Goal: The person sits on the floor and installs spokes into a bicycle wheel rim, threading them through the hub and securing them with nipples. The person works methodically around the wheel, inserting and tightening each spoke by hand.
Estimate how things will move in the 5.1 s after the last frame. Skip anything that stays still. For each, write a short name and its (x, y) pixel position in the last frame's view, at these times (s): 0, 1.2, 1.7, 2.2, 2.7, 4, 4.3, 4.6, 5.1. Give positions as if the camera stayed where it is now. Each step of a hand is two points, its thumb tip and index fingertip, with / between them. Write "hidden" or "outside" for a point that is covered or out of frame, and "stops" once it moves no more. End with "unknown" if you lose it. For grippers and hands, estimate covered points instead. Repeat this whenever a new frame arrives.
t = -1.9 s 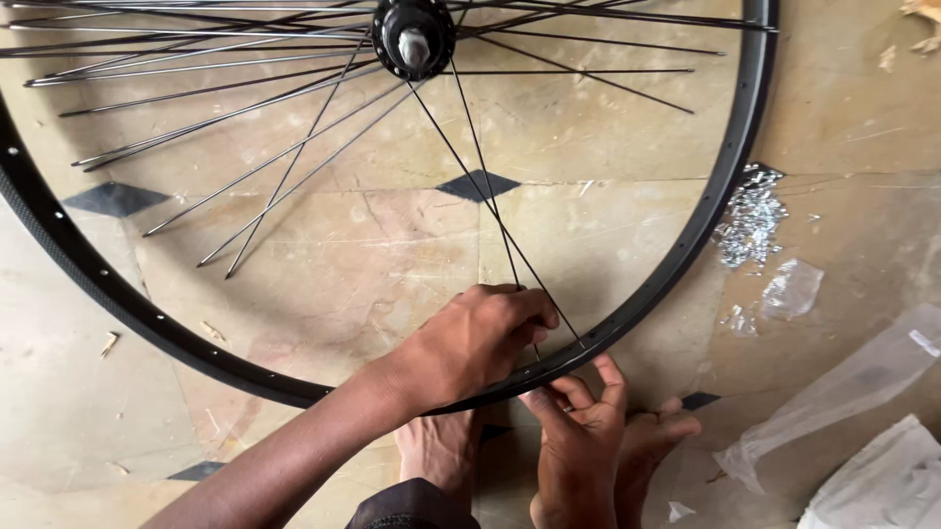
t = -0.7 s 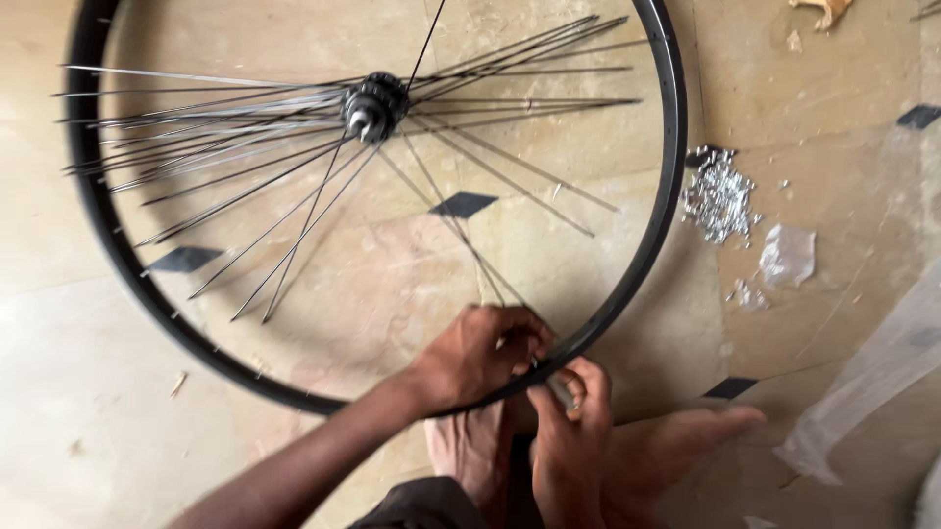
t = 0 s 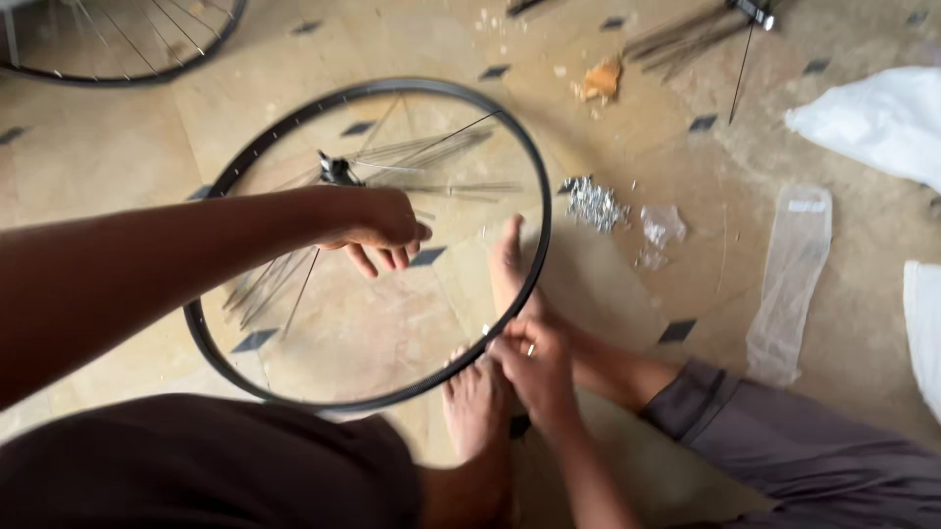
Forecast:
black bicycle wheel rim: (368, 242) (339, 235) (403, 203) (380, 210) (383, 220) (391, 246) (389, 241) (397, 230) (410, 211)
black wheel hub with spokes: (338, 173) (351, 190) (346, 181) (365, 185) (373, 195) (361, 201) stops
silver spoke nipple: (487, 331) hidden (549, 299) (523, 329) (499, 357) (499, 378) (491, 373) hidden hidden
left hand: (432, 230)/(414, 258) (478, 313)/(489, 310) (481, 280)/(493, 269) (491, 325)/(499, 318) (484, 345)/(499, 337) (474, 353)/(489, 343) stops
right hand: (495, 347)/(495, 345) (495, 337)/(498, 329) (555, 316)/(560, 310) (500, 340)/(502, 333) (503, 370)/(504, 359) (497, 383)/(498, 372) (493, 379)/(493, 367) (497, 376)/(500, 367) (493, 371)/(495, 361)

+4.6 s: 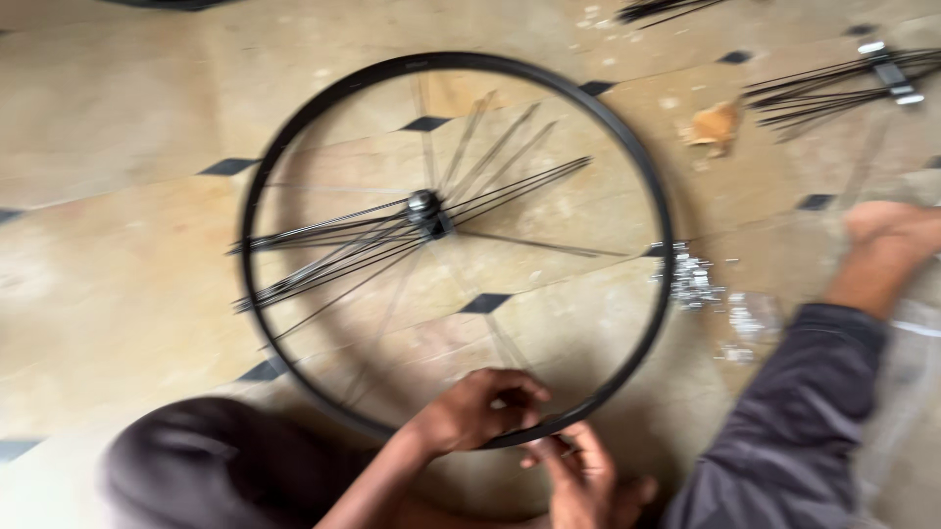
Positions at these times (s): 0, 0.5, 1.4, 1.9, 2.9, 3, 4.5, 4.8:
black bicycle wheel rim: (456, 250) (476, 234) (459, 234) stops
left hand: (524, 421)/(540, 401) (525, 421)/(535, 404) (522, 410)/(533, 403) (515, 411)/(532, 407) (529, 402)/(545, 382) (530, 402)/(546, 382) (522, 419)/(545, 392) (525, 412)/(535, 395)

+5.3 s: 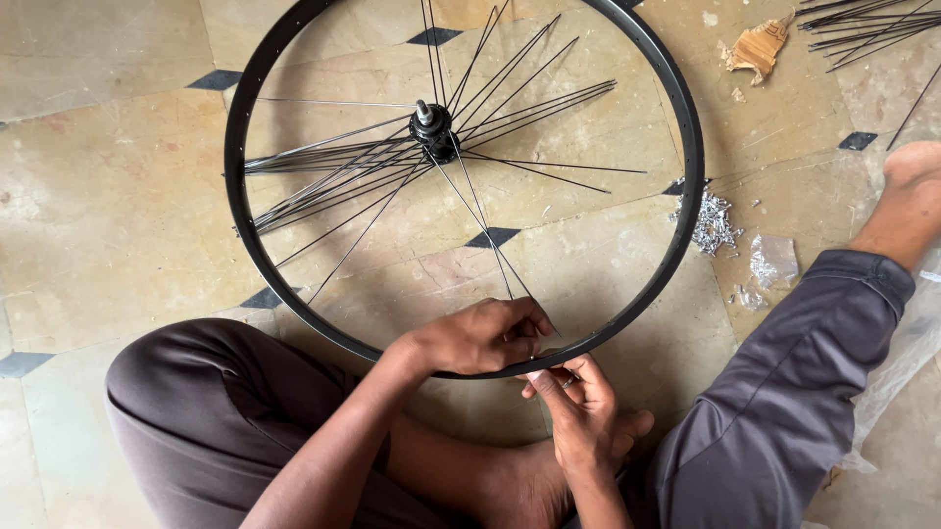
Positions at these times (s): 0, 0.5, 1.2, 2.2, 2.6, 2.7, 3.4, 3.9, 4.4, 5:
black bicycle wheel rim: (463, 166) (462, 165) (462, 164) (461, 168) (462, 183) (461, 187) (460, 162) (458, 161) (445, 163) (415, 164)
left hand: (534, 346)/(540, 334) (531, 348)/(542, 336) (527, 346)/(533, 336) (526, 351)/(532, 339) (524, 346)/(531, 330) (522, 349)/(538, 338) (510, 349)/(527, 328) (519, 343)/(528, 324) (525, 340)/(533, 331) (566, 300)/(549, 309)
right hand: (536, 369)/(540, 361) (534, 369)/(537, 359) (533, 368)/(536, 359) (534, 368)/(540, 363) (528, 369)/(534, 361) (528, 369)/(533, 362) (526, 368)/(533, 361) (524, 370)/(530, 363) (524, 370)/(527, 365) (485, 394)/(487, 374)

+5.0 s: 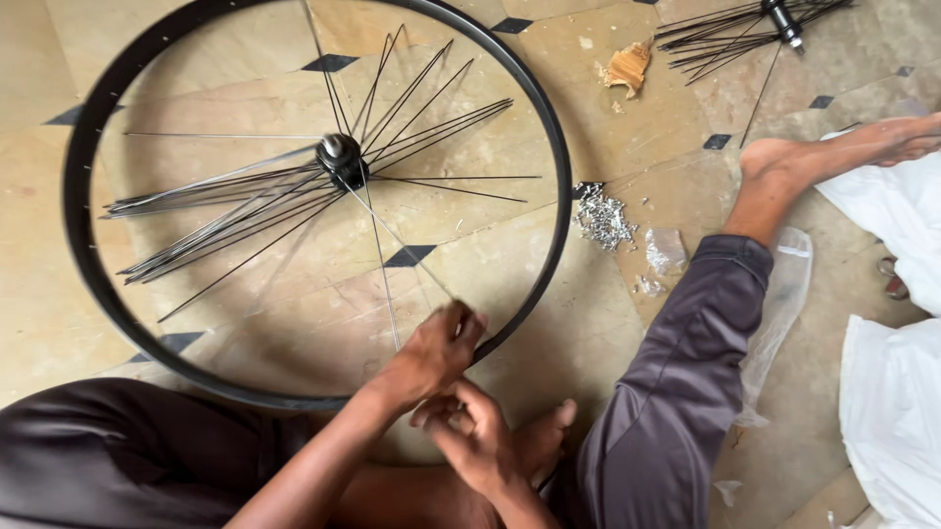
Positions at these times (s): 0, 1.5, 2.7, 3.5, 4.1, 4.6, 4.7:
black bicycle wheel rim: (316, 195) (327, 235) (325, 221) (324, 207) (319, 200) stops
black wheel hub with spokes: (343, 162) (372, 171) (368, 170) (350, 169) (347, 161) stops
left hand: (485, 314)/(471, 324) (483, 329)/(486, 343) (482, 336)/(484, 352) (477, 355)/(456, 331) (472, 349)/(443, 315) (469, 353)/(450, 316) (466, 355)/(441, 326)
right hand: (416, 421)/(416, 399) (546, 406)/(581, 380) (514, 391)/(552, 356) (491, 388)/(496, 371) (481, 382)/(491, 364) stops

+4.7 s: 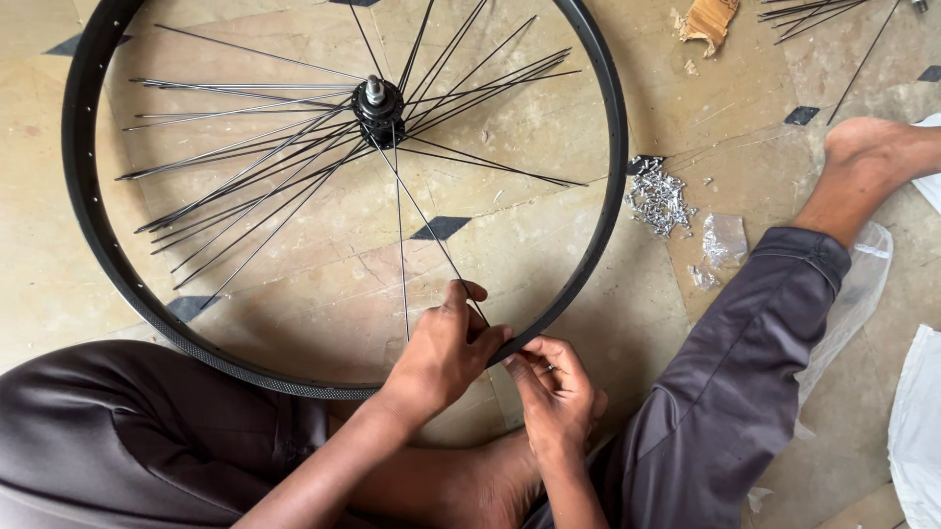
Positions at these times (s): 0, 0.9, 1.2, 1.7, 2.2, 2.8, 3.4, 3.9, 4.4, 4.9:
black bicycle wheel rim: (344, 150) (349, 152) (344, 152) (343, 150) (326, 159) (328, 165) (308, 167) stops
black wheel hub with spokes: (378, 112) (381, 113) (381, 112) (384, 111) (396, 124) (406, 146) (421, 148) (407, 140) (409, 135) (397, 132)
left hand: (496, 334)/(471, 300) (501, 333)/(478, 298) (504, 323)/(478, 298) (497, 337)/(482, 296) (444, 320)/(422, 319) (441, 191)/(415, 171) (500, 229)/(499, 228) (487, 213)/(488, 213) (504, 227)/(512, 214) (537, 267)/(542, 241)
right hand: (511, 359)/(524, 342) (528, 354)/(534, 341) (537, 351)/(536, 339) (534, 348)/(539, 327) (477, 355)/(493, 325) (498, 244)/(492, 219) (483, 133)/(479, 101) (474, 176)/(478, 163) (482, 164)/(474, 153) (474, 183)/(461, 171)

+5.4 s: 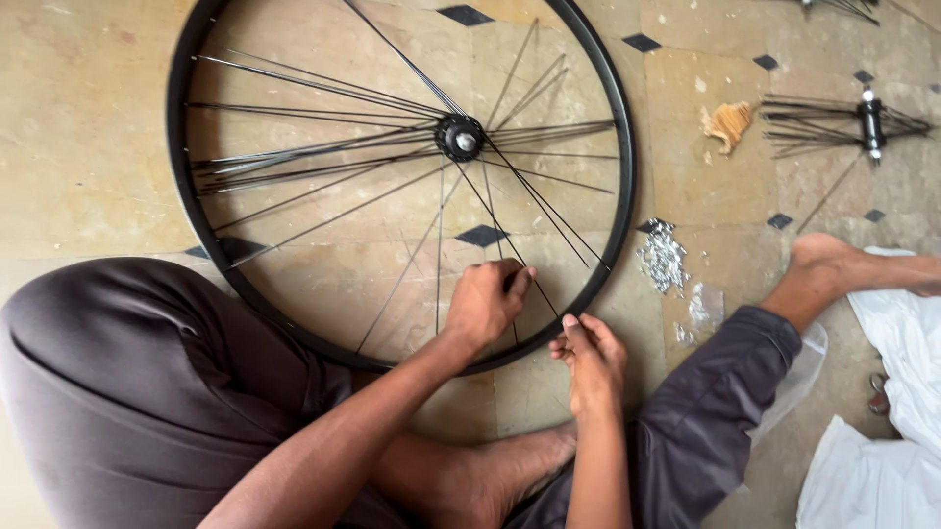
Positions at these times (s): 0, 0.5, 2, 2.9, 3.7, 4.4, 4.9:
black bicycle wheel rim: (400, 147) (432, 165) (421, 172) (420, 169) (421, 175) stops
left hand: (534, 268)/(524, 279) (546, 271)/(535, 289) (515, 346)/(519, 348) (514, 342)/(516, 343) (514, 340)/(531, 329) (534, 354)/(547, 320) (535, 333)/(540, 280)
right hand: (567, 322)/(568, 318) (586, 347)/(590, 347) (625, 339)/(637, 312) (517, 377)/(547, 362) (520, 375)/(576, 346) (545, 381)/(589, 358) (553, 405)/(565, 350)

